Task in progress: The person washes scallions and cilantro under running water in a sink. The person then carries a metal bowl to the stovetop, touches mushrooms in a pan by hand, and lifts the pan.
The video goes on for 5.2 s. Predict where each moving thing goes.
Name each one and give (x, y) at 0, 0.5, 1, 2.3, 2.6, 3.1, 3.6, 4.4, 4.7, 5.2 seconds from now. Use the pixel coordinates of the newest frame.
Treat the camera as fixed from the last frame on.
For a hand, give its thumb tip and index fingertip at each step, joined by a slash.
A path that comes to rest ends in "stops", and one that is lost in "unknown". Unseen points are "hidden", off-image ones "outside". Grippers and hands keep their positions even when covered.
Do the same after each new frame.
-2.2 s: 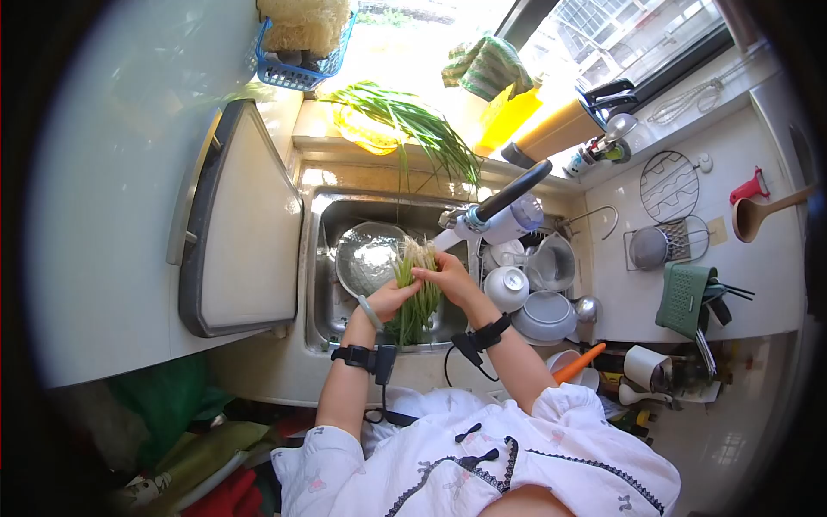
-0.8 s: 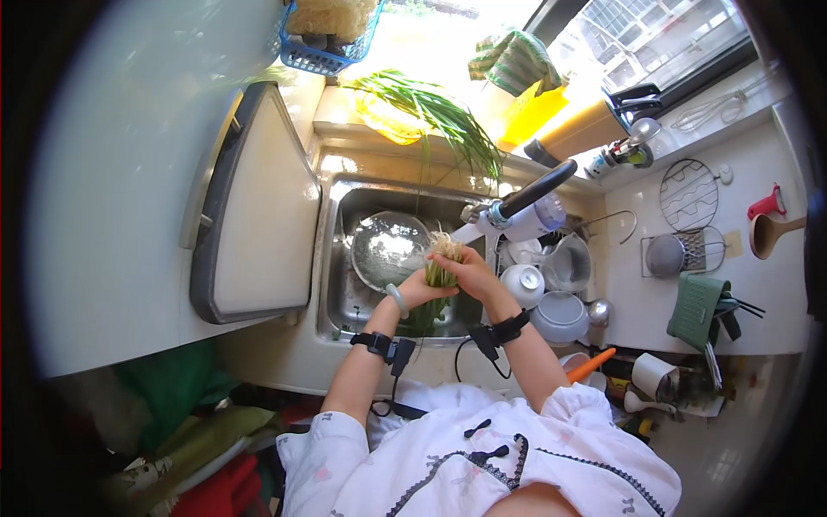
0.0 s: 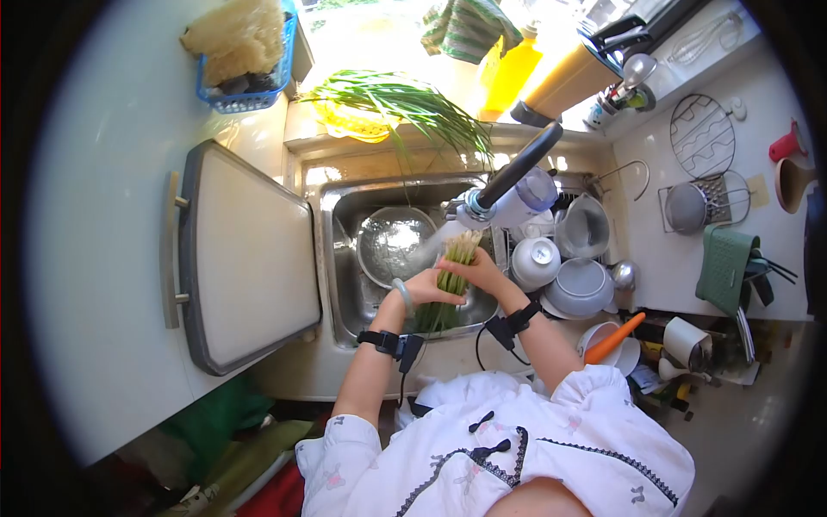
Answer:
bunch of scallions: (454, 274) (413, 234) (389, 237) (466, 275) (466, 257) (480, 253) (459, 258) (456, 257) (448, 255) (458, 262)
left hand: (460, 302)/(462, 290) (389, 256)/(383, 225) (385, 303)/(369, 279) (471, 233)/(466, 225) (456, 214)/(455, 213) (447, 224)/(448, 216) (391, 200)/(381, 223) (436, 219)/(430, 213) (420, 204)/(414, 220) (415, 220)/(436, 223)
right hand: (446, 263)/(444, 260) (482, 208)/(486, 197) (443, 242)/(443, 238) (454, 273)/(446, 251) (463, 268)/(450, 257) (468, 248)/(465, 233) (454, 270)/(454, 268) (450, 267)/(450, 269) (439, 259)/(443, 256) (451, 265)/(454, 266)

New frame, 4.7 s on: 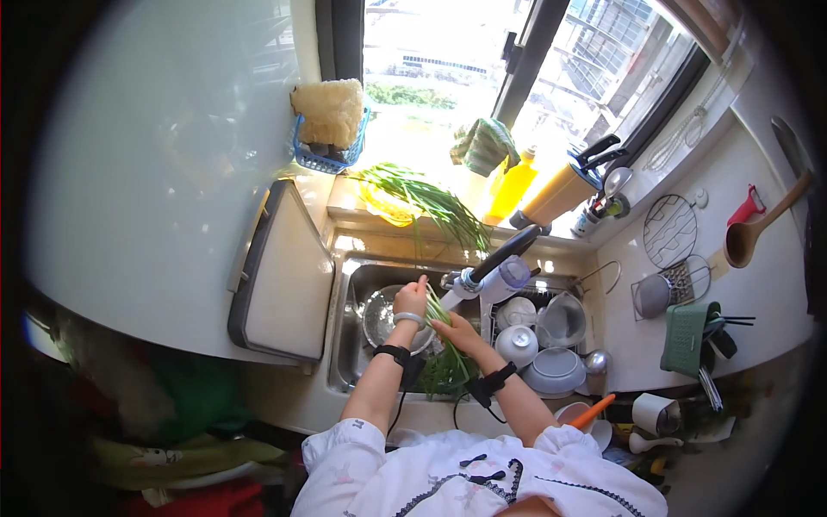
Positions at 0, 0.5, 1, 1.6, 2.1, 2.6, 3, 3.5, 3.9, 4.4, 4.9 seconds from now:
bunch of scallions: (442, 323) (448, 331) (430, 338) (424, 340) (426, 334) (434, 339) (420, 340) (446, 336) (434, 338) (443, 337) (457, 338)
left hand: (426, 280)/(419, 292) (419, 293)/(436, 299) (419, 316)/(423, 316) (373, 331)/(367, 336) (371, 330)/(365, 333) (382, 345)/(382, 349) (394, 317)/(389, 316) (384, 316)/(383, 315) (380, 340)/(377, 332) (404, 325)/(400, 328) (415, 299)/(419, 298)
right hand: (434, 323)/(438, 323) (443, 330)/(445, 333) (427, 348)/(422, 348) (416, 344)/(417, 341) (424, 342)/(425, 340) (425, 344)/(431, 341) (417, 358)/(416, 356) (441, 341)/(447, 337) (426, 353)/(429, 345) (435, 342)/(435, 341) (457, 350)/(453, 343)

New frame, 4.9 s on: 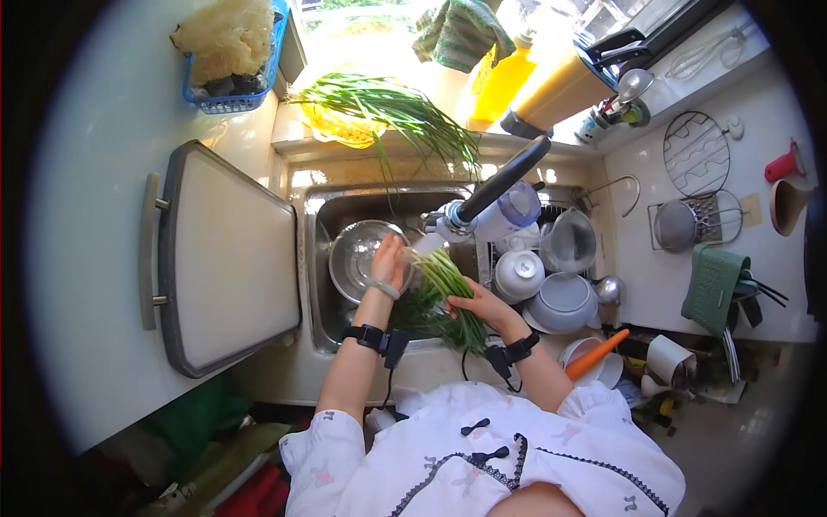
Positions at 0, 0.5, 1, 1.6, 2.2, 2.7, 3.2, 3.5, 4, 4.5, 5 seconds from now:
bunch of scallions: (450, 283) (438, 276) (431, 280) (420, 282) (439, 262) (419, 259) (428, 276) (406, 285) (384, 298) (435, 278) (435, 277)
bunch of scallions: (390, 105) (390, 105) (390, 105) (390, 105) (390, 105) (400, 104) (422, 15) (524, 20) (426, 253) (457, 255) hidden
left hand: (394, 236)/(399, 232) (438, 254)/(442, 248) (425, 258)/(432, 251) (416, 253)/(424, 250) (434, 232)/(433, 220) (426, 255)/(426, 246) (424, 250)/(426, 241) (391, 254)/(390, 250) (371, 266)/(374, 257) (434, 254)/(441, 249) (445, 260)/(445, 249)
right hand: (451, 300)/(446, 288) (445, 285)/(444, 279) (437, 256)/(441, 254) (430, 270)/(430, 259) (320, 127)/(340, 98) (328, 93)/(328, 75) outside outside (438, 284)/(444, 260) (461, 269)/(473, 249) (447, 293)/(453, 262)

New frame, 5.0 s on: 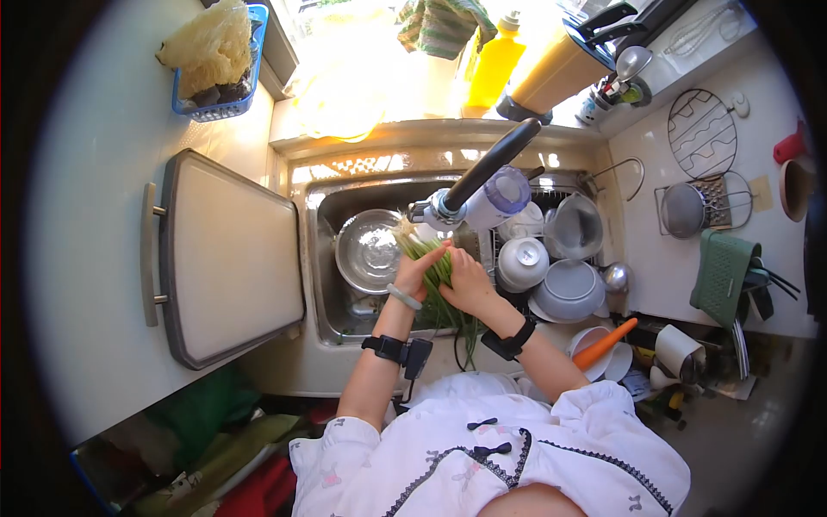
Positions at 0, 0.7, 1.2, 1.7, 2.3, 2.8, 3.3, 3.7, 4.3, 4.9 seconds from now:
bunch of scallions: (433, 268) (442, 266) (432, 268) (397, 259) (421, 268) (418, 275) (423, 274) (414, 262) (418, 273) (452, 261)
round metal bowl: (375, 251) (375, 251) (375, 251) (376, 251) (394, 251) (394, 257) (394, 257) (395, 257) (393, 255) (387, 269)
left hand: (441, 250)/(442, 239) (439, 245)/(445, 237) (403, 233)/(402, 222) (342, 275)/(342, 282) (373, 275)/(363, 271) (373, 280)/(364, 277) (379, 284)/(371, 280) (380, 282)/(372, 278) (344, 272)/(332, 274) (432, 241)/(440, 236)
right hand: (445, 283)/(450, 252) (440, 303)/(438, 266) (441, 300)/(439, 277) (397, 276)/(398, 267) (428, 282)/(436, 274) (419, 287)/(429, 275) (423, 283)/(434, 272) (421, 280)/(424, 268) (426, 284)/(432, 272) (452, 286)/(443, 268)

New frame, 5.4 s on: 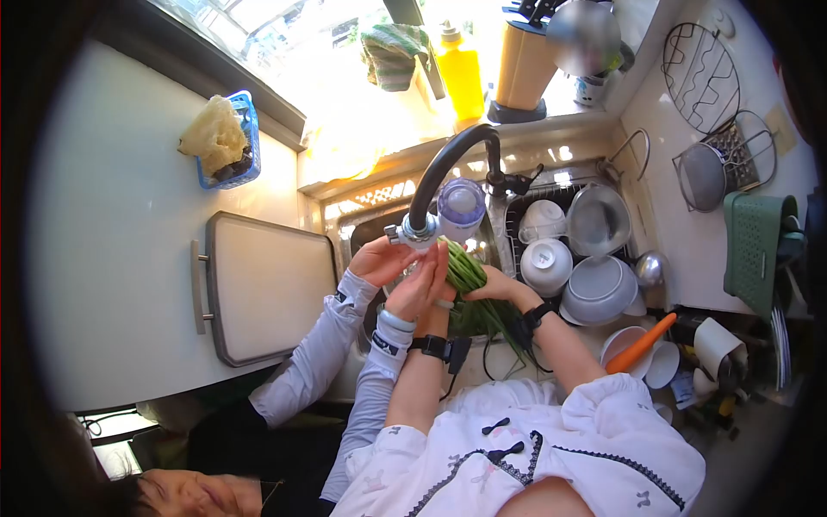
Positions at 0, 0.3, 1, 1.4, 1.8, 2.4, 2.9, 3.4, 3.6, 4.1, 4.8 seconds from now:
bunch of scallions: (465, 270) (462, 274) (461, 287) (463, 289) (465, 285) (465, 282) (460, 287) (463, 284) (464, 281) (461, 276) (455, 278)
left hand: (429, 255)/(439, 242) (428, 249)/(449, 241) (417, 254)/(428, 246) (417, 255)/(435, 245) (420, 262)/(438, 248) (393, 238)/(407, 224) (425, 266)/(431, 253) (410, 256)/(416, 247) (413, 252)/(420, 238) (404, 257)/(416, 247) (429, 247)/(432, 239)
right hand: (467, 300)/(461, 279) (469, 304)/(462, 284) (454, 263)/(446, 254) (450, 260)/(447, 255) (462, 243)/(460, 243) (457, 243)/(457, 235) (445, 248)/(447, 246) (465, 241)/(466, 236) (462, 249)/(469, 247) (455, 235)/(452, 225) (447, 269)/(455, 265)

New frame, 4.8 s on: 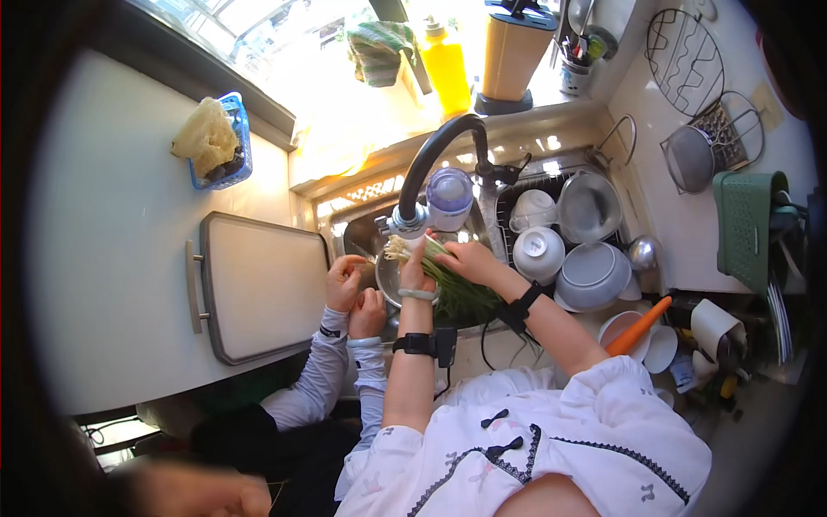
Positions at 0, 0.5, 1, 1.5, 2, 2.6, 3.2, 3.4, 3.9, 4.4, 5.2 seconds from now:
bunch of scallions: (447, 269) (436, 270) (434, 268) (413, 252) (339, 236) (387, 270) (420, 261) (425, 263) (424, 267) (437, 262) (424, 268)
left hand: (420, 239)/(424, 231) (409, 248)/(428, 234) (421, 242)/(416, 233) (387, 225)/(379, 213) (301, 227)/(302, 220) (390, 287)/(381, 281) (446, 260)/(442, 249) (443, 255)/(439, 241) (418, 254)/(410, 234) (388, 245)/(394, 238) (402, 239)/(415, 233)
right hand: (439, 260)/(447, 255) (444, 257)/(451, 259) (436, 274)/(436, 243) (434, 268)/(438, 232) (435, 258)/(434, 236) (455, 262)/(452, 255) (455, 277)/(447, 241) (432, 294)/(445, 230) (417, 288)/(424, 249) (435, 279)/(438, 251) (429, 285)/(430, 256)

